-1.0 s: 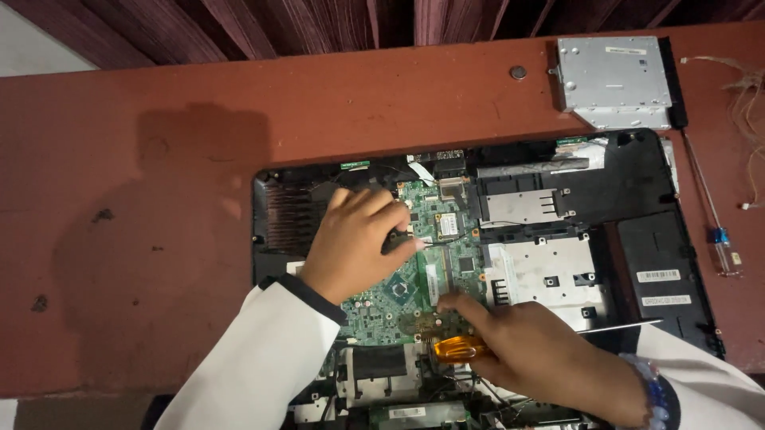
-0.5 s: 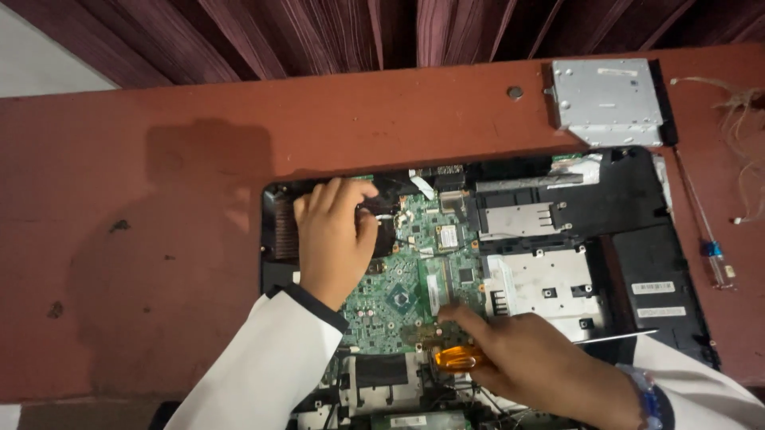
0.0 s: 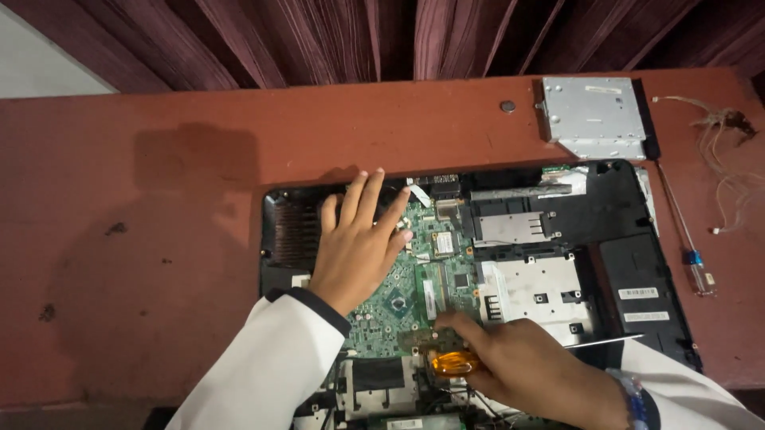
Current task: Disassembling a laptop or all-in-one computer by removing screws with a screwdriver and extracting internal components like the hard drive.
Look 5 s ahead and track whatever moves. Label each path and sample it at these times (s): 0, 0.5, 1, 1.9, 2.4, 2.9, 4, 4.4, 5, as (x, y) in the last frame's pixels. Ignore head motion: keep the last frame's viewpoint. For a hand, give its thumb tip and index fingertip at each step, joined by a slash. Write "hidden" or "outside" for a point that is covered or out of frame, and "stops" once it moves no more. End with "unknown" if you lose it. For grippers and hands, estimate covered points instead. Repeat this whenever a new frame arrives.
orange-handled screwdriver: (463, 362) (465, 358) (468, 356) (470, 347) (470, 343) (473, 347) (472, 340) (472, 337) (475, 334)
green RAM module with white label: (428, 296) (428, 296) (428, 296) (428, 296) (428, 296) hidden (428, 297) (422, 297) (288, 169)
left hand: (409, 230)/(407, 190) (432, 279)/(427, 239) (409, 272)/(418, 251) (419, 324)/(412, 280) (422, 327)/(425, 284) (432, 334)/(448, 263) (420, 323)/(415, 269) (417, 325)/(408, 265) (303, 203)/(279, 144)
right hand: (471, 375)/(439, 320) (474, 368)/(437, 322) (472, 370)/(438, 323) (468, 365)/(432, 319) (469, 358)/(430, 330) (476, 363)/(440, 326) (474, 363)/(444, 321) (477, 359)/(443, 321) (476, 355)/(447, 323)

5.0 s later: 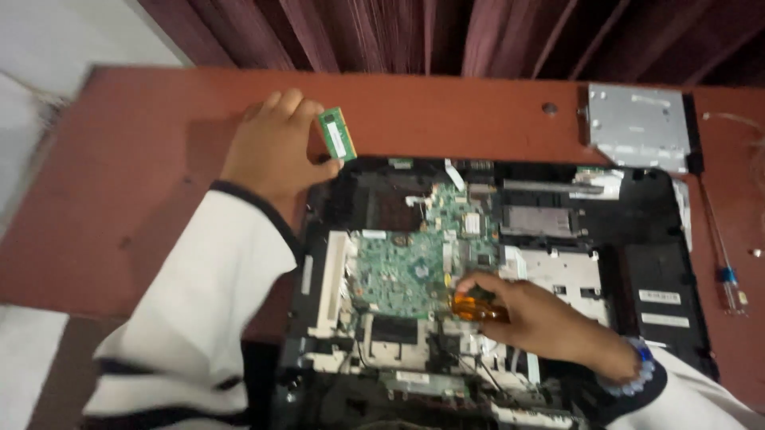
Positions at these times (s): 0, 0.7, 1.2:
orange-handled screwdriver: (483, 309) (487, 313) (505, 327)
green RAM module with white label: (337, 135) (550, 105) (538, 139)
left hand: (345, 170)/(332, 116) (544, 130)/(541, 60) (321, 309)/(315, 270)
right hand: (481, 329)/(457, 296) (488, 331)/(461, 302) (499, 349)/(466, 290)

